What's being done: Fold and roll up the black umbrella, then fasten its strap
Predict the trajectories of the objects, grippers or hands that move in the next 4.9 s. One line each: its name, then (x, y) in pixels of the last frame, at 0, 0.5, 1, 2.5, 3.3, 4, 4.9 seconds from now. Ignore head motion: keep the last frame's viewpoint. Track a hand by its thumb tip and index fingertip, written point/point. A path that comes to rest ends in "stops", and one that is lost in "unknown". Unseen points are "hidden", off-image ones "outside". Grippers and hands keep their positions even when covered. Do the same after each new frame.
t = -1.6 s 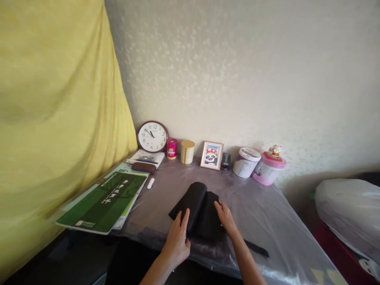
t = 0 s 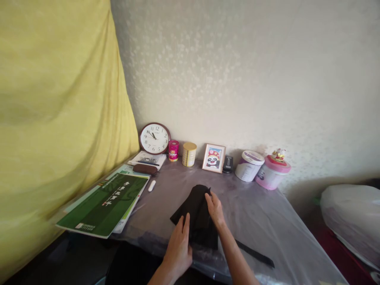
left hand: (184, 249)/(187, 216) (184, 250)/(188, 217) (185, 245)/(186, 219) (185, 243)/(188, 217) (186, 239)/(188, 214) (183, 241)/(186, 214) (183, 243)/(187, 214)
right hand: (207, 194)/(205, 192) (197, 193)/(198, 189) (194, 197)/(193, 192) (194, 205)/(189, 201) (222, 205)/(219, 202) (209, 209)/(209, 204) (205, 202)/(205, 197)

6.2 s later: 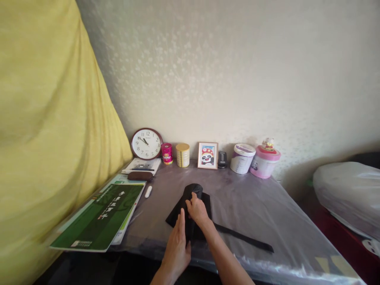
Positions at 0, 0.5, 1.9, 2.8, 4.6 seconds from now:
black folding umbrella: (190, 213) (189, 211) (190, 211) (192, 218) (193, 220)
left hand: (184, 243)/(182, 212) (185, 241)/(184, 214) (183, 240)/(183, 215) (190, 260)/(189, 224) (201, 271)/(191, 251)
right hand: (189, 201)/(191, 195) (187, 203)/(186, 198) (202, 210)/(200, 201) (191, 203)/(199, 192) (197, 202)/(206, 195)

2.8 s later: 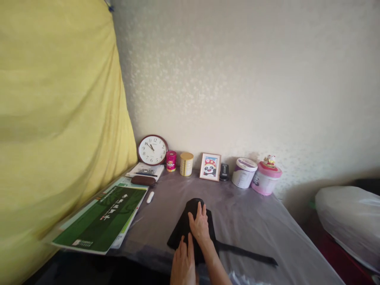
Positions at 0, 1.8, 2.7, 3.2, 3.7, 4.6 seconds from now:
black folding umbrella: (192, 229) (193, 231) (195, 233) (197, 233) (196, 232) (199, 226)
left hand: (187, 274)/(189, 235) outside/(189, 265) outside/(187, 264) (200, 280)/outside unknown
right hand: (192, 212)/(200, 203) (198, 212)/(206, 206) (195, 217)/(208, 205) (198, 217)/(210, 206) (200, 214)/(208, 205) (203, 215)/(206, 207)

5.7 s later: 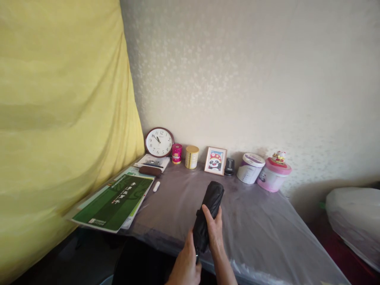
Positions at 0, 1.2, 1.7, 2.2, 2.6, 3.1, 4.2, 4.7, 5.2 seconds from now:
black folding umbrella: (207, 215) (205, 220) (207, 221) (206, 222) (205, 220) (203, 216) (198, 217) stops
left hand: (199, 266)/(195, 229) (209, 264)/(204, 238) (209, 263)/(207, 238) (204, 261)/(196, 229) (198, 259)/(193, 225) (198, 243)/(191, 214) (186, 243)/(195, 218) (185, 244)/(198, 222) (186, 247)/(189, 218)
right hand: (205, 206)/(211, 201) (206, 208)/(208, 205) (210, 209)/(206, 207) (207, 210)/(206, 208) (201, 212)/(205, 208) (203, 213)/(207, 207) (206, 222)/(206, 222) (200, 217)/(201, 218) (197, 210)/(197, 209)

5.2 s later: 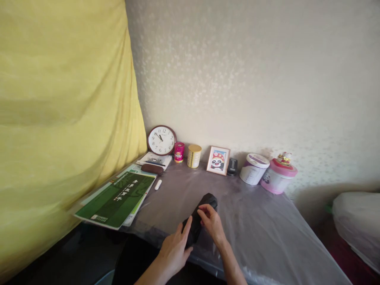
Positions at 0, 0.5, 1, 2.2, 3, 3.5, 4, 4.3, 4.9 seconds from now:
black folding umbrella: (199, 218) (197, 218) (196, 218) (193, 216) (204, 216) (208, 211) (204, 209) (205, 211) (215, 219)
left hand: (187, 247)/(191, 217) (176, 254)/(186, 222) (172, 254)/(187, 224) (166, 235)/(174, 207) (183, 233)/(186, 215) (186, 241)/(184, 235) (194, 242)/(194, 231) (197, 243)/(197, 226) (194, 243)/(196, 214)
right hand: (199, 210)/(199, 209) (208, 209)/(206, 207) (198, 216)/(190, 207) (232, 225)/(227, 222) (232, 226)/(226, 222) unknown

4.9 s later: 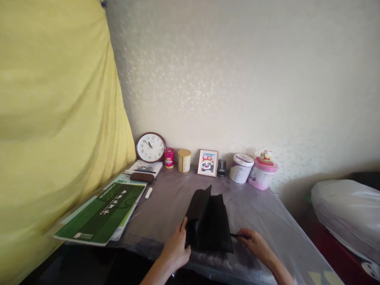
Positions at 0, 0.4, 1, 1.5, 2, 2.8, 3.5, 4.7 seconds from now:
black folding umbrella: (206, 220) (206, 222) (207, 222) (208, 225) (209, 227) (208, 229) (208, 229) (206, 226)
left hand: (186, 248)/(187, 218) (190, 252)/(187, 220) (186, 259)/(189, 223) (185, 275)/(194, 234) (186, 263)/(192, 232) (187, 268)/(198, 227) (187, 266)/(197, 227) (187, 268)/(195, 227)
right hand: (239, 238)/(237, 242) (233, 213)/(229, 206) (215, 201)/(208, 199) (201, 201)/(196, 200) (196, 205)/(193, 204) (197, 201)/(195, 202) (202, 194)/(199, 196) (207, 204)/(206, 203)

